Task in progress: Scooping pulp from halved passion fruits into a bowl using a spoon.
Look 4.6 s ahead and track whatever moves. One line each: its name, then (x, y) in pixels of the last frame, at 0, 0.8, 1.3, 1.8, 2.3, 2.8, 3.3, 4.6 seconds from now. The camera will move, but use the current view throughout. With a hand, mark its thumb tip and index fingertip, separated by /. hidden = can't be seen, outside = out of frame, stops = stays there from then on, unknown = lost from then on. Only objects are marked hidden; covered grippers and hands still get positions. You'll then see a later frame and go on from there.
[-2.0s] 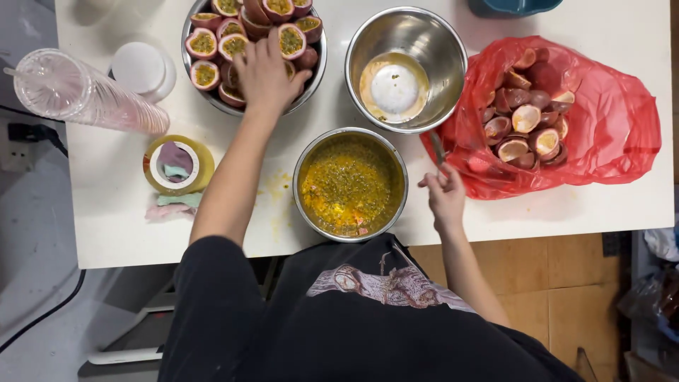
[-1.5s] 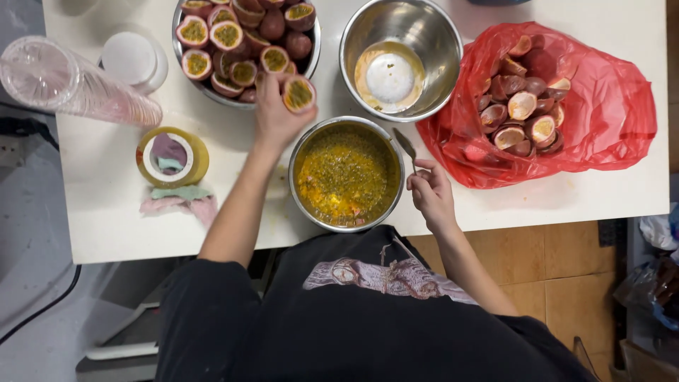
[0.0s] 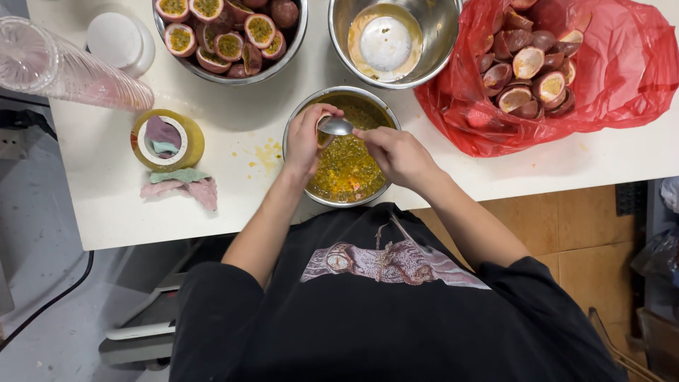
metal spoon: (348, 129) (343, 143) (340, 145) (339, 135) (341, 138) stops
left hand: (316, 107)/(333, 113) (318, 106)/(330, 113) (310, 105)/(325, 112) (312, 106)/(325, 112) (316, 110)/(329, 117) (312, 112)/(324, 115) (309, 104)/(326, 108) (304, 109)/(311, 113)
right hand: (369, 147)/(355, 132) (359, 153)/(350, 145) (355, 157)/(344, 149) (354, 147)/(348, 140) (356, 149)/(347, 139) (362, 155)/(351, 147) (363, 152)/(352, 140) (363, 157)/(349, 145)

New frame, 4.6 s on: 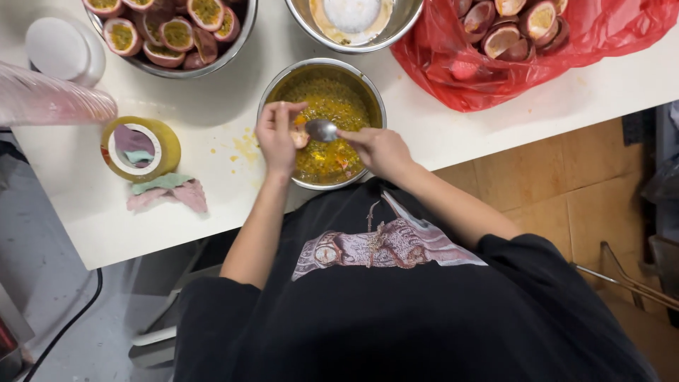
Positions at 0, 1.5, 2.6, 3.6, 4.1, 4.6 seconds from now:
metal spoon: (334, 133) (341, 135) (343, 148) (338, 128) (338, 147) (346, 154)
passion fruit half: (298, 134) (314, 126) (311, 141) (317, 138) (318, 149) (310, 141)
left hand: (285, 108)/(294, 110) (325, 146)/(310, 104) (315, 158)/(314, 128) (325, 150)/(314, 121) (327, 167)/(320, 132) (320, 160)/(310, 121)
right hand: (355, 149)/(338, 138) (359, 150)/(346, 136) (358, 158)/(344, 147) (367, 148)/(349, 125) (355, 152)/(341, 146) (367, 158)/(350, 156)

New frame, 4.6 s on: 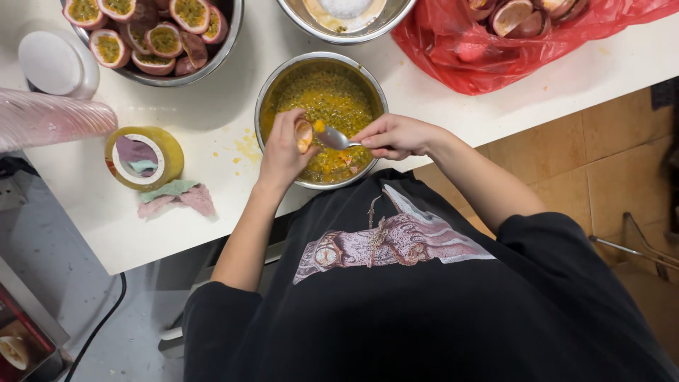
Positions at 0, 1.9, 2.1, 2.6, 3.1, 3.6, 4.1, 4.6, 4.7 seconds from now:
metal spoon: (345, 142) hidden outside (423, 62) (420, 67) (421, 72) (353, 111) (346, 126) (350, 124)
passion fruit half: (302, 135) hidden outside outside stops
passion fruit half: (189, 13) (189, 13) (189, 13) (215, 24) (239, 35) (262, 45) (298, 118) (316, 121) (317, 121)
left hand: (318, 151)/(303, 112) (295, 126)/(280, 107) (278, 101)/(260, 82) (249, 42)/outside (222, 17)/(219, 10) (283, 65)/(249, 12) (274, 102)/(310, 94) (302, 97)/(328, 106) (306, 98)/(329, 108)

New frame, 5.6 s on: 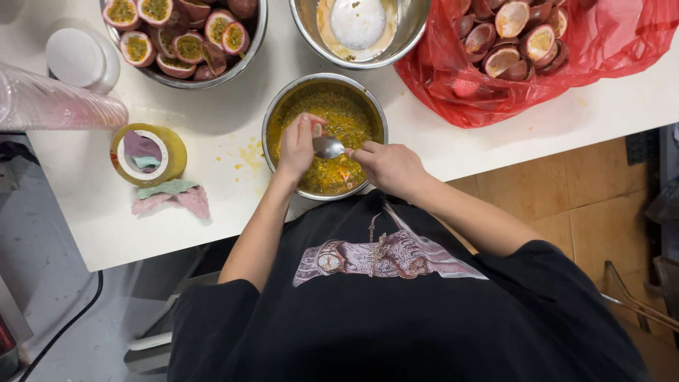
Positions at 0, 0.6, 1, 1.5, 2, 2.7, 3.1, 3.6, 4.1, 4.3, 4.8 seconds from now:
left hand: (306, 116)/(324, 124) (304, 118)/(321, 127) (306, 117)/(324, 124) (314, 121)/(331, 123) (312, 125)/(331, 119) (301, 118)/(320, 118) (300, 118)/(321, 115) (312, 124)/(325, 118) (305, 114)/(325, 117) (304, 117)/(325, 118) (287, 118)/(314, 116)

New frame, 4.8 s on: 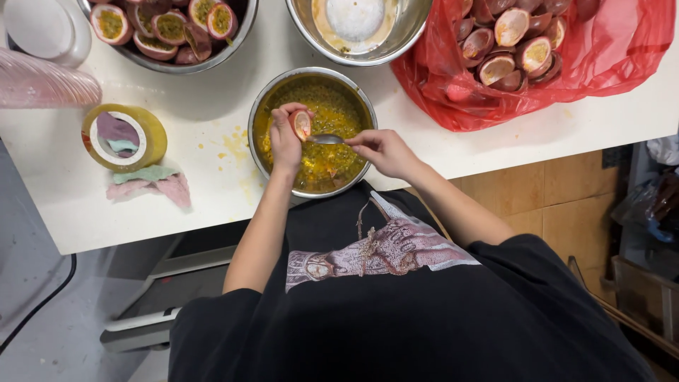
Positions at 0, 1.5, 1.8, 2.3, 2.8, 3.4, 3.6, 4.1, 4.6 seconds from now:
metal spoon: (338, 140) (302, 149) (299, 156) (298, 149) (293, 152) (295, 149) stops
passion fruit half: (300, 125) (260, 140) stops
left hand: (277, 111)/(306, 110) (250, 131)/(254, 127) (249, 132)/(253, 128) (248, 133)/(252, 128) (249, 132)/(252, 127) (248, 131)/(251, 127) (247, 132)/(250, 127) (247, 132)/(250, 127) (241, 131)/(247, 126)
right hand: (355, 149)/(347, 143) (319, 160)/(309, 154) (315, 164)/(304, 157) (314, 160)/(303, 152) stops

